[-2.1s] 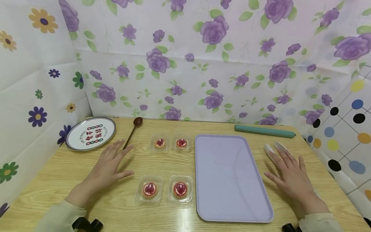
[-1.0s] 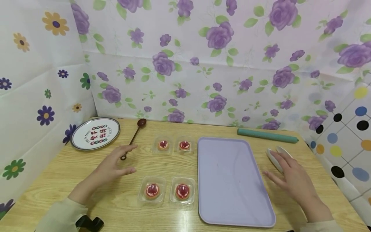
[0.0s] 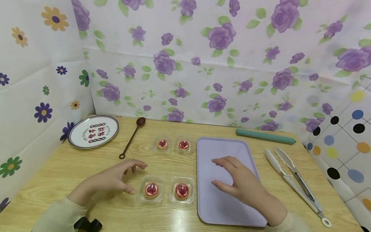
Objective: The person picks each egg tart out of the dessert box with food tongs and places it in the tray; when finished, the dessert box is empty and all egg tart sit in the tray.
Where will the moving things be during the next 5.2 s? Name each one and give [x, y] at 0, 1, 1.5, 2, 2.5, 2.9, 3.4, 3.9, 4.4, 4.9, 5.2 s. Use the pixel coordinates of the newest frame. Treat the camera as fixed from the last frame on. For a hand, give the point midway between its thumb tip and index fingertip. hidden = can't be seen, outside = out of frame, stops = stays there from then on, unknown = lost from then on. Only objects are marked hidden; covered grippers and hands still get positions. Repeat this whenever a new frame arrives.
left hand: [141, 176] [143, 185] [144, 188] stops
right hand: [210, 169] [158, 184] [147, 185] [145, 186] [146, 184] [143, 183] [142, 183] [144, 177] stops

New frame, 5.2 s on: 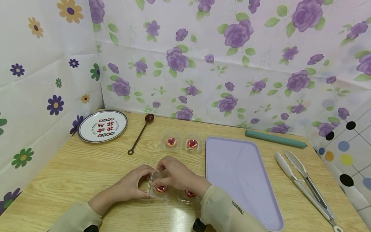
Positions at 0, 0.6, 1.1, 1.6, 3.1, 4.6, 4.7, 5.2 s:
clear plastic dessert box lid: [161, 184] [161, 183] [162, 182] [163, 179] [161, 181] [155, 220] stops
left hand: [156, 185] [156, 183] [154, 183] [152, 174] [157, 175] [149, 215] [148, 216] [150, 189]
right hand: [153, 176] [151, 176] [152, 176] [155, 176] [167, 180] [161, 216] [161, 217] [174, 202]

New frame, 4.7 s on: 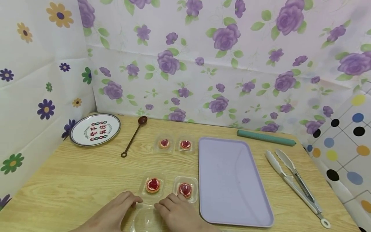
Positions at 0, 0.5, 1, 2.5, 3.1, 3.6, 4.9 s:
clear plastic dessert box lid: [185, 189] [185, 189] [185, 189] [183, 184] [183, 183] stops
left hand: [141, 216] [142, 190] [166, 178] [176, 184] stops
right hand: [154, 217] [167, 201] [181, 183] [176, 182] [176, 181] [175, 174] [174, 184]

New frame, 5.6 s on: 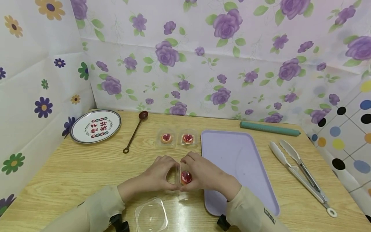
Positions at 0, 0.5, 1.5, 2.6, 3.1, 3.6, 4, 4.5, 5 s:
clear plastic dessert box lid: [189, 176] [186, 175] [186, 171] [188, 200] [188, 209] stops
left hand: [178, 176] [176, 175] [184, 170] [182, 197] [182, 207] [184, 207] [182, 191] [168, 146] [159, 132]
right hand: [178, 174] [180, 174] [192, 168] [195, 196] [193, 205] [194, 207] [199, 197] [197, 173] [185, 142]

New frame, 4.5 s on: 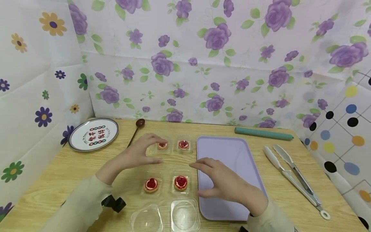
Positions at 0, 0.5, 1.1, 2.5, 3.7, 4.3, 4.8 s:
clear plastic dessert box lid: [162, 144] [162, 144] [162, 144] [160, 143] [159, 142] [159, 139] [161, 135]
left hand: [164, 151] [155, 137] [154, 141] [156, 144] [156, 143] stops
right hand: [191, 177] [179, 147] [165, 134] [156, 142] [155, 141] [156, 137] [161, 133]

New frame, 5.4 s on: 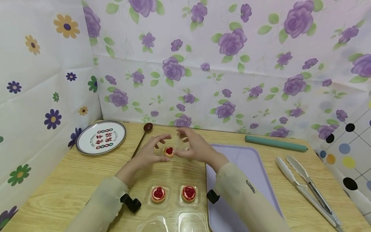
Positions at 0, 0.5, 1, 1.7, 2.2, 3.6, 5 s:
clear plastic dessert box lid: [172, 142] [172, 149] [171, 159] [169, 168] stops
left hand: [169, 145] [171, 150] [169, 158] [165, 165] [164, 164] [169, 147] [182, 150]
right hand: [173, 139] [176, 144] [177, 155] [173, 166] [173, 165] [180, 156] [186, 147]

